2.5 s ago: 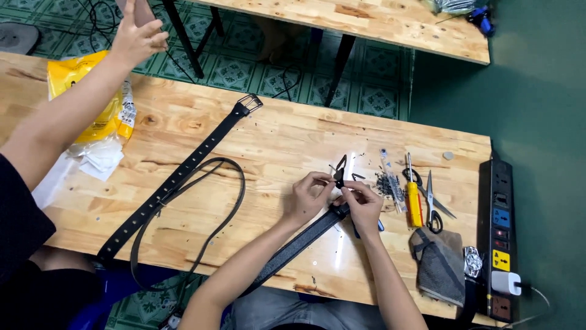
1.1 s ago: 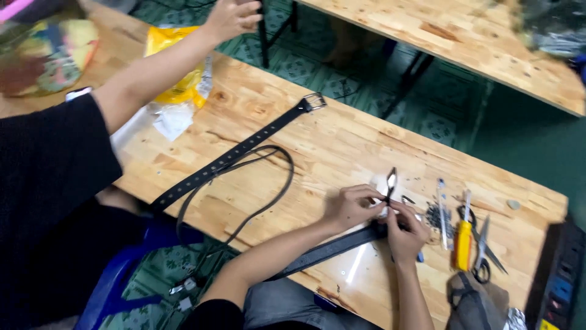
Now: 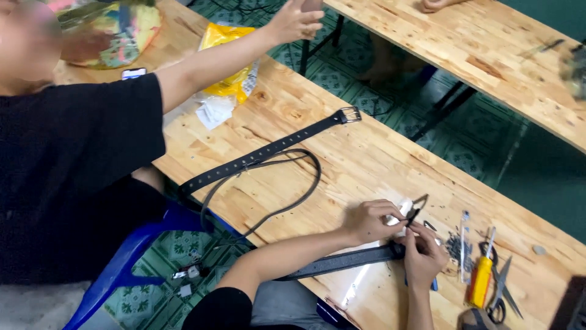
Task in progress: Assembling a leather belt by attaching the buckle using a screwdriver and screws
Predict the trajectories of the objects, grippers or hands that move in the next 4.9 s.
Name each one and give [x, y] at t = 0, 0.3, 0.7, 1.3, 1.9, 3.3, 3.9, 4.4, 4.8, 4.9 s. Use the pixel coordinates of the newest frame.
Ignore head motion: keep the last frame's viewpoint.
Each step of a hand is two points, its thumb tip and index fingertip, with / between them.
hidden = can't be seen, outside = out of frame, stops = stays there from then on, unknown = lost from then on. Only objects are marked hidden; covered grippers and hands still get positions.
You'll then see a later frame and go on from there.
left hand: [406, 219]/[403, 220] [412, 222]/[411, 223] [413, 225]/[415, 227] [411, 224]/[411, 223] [406, 221]/[404, 222] stops

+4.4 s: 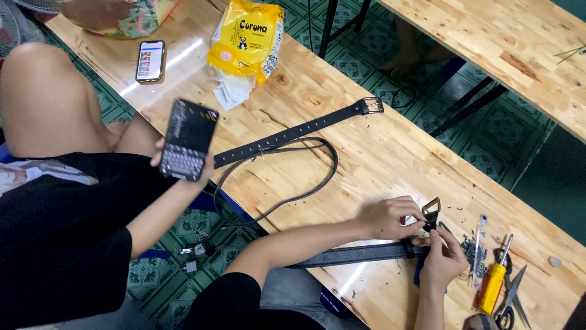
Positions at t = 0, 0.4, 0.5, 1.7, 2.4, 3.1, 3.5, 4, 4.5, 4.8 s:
metal belt buckle with black clasp: [430, 214] [430, 214] [431, 213] [445, 217] [448, 210] [450, 213] [446, 213] stops
left hand: [425, 222]/[422, 222] [425, 223]/[423, 223] [425, 223]/[423, 223] [437, 224]/[437, 225] [443, 227]/[447, 228] [443, 229]/[444, 229] [441, 228]/[443, 228] [437, 224]/[438, 223] [438, 223]/[438, 222] [437, 228]/[438, 226]
right hand: [433, 230]/[435, 229] [433, 231]/[435, 230] [434, 231]/[435, 230] [446, 233]/[446, 232] [439, 231]/[442, 229] [439, 231]/[442, 230] [441, 232]/[443, 230] [439, 231]/[441, 231] stops

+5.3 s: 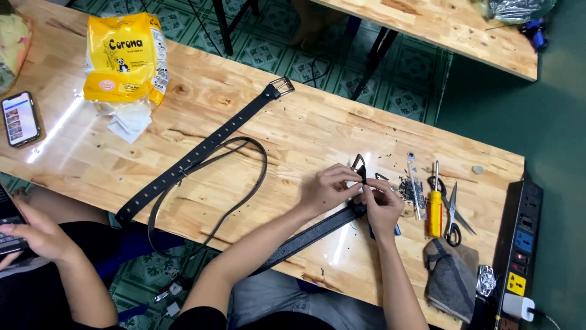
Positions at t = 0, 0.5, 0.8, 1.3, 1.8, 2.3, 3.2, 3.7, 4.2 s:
left hand: [361, 185]/[361, 182] [363, 188]/[363, 179] [365, 189]/[363, 178] [363, 190]/[361, 180] [309, 225]/[316, 215] [320, 236]/[313, 229] stops

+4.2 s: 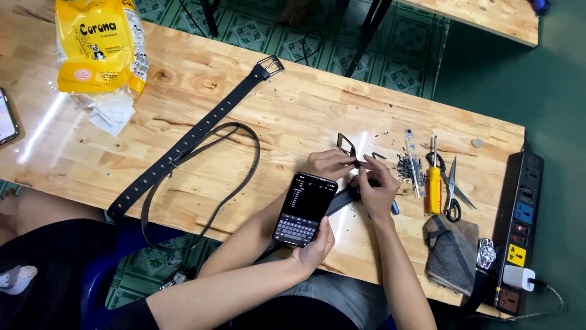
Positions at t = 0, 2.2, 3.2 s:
metal belt buckle with black clasp: [348, 148] [349, 148] [360, 151]
left hand: [319, 222]/[310, 217] [353, 165]/[354, 162] [354, 165]/[353, 154]

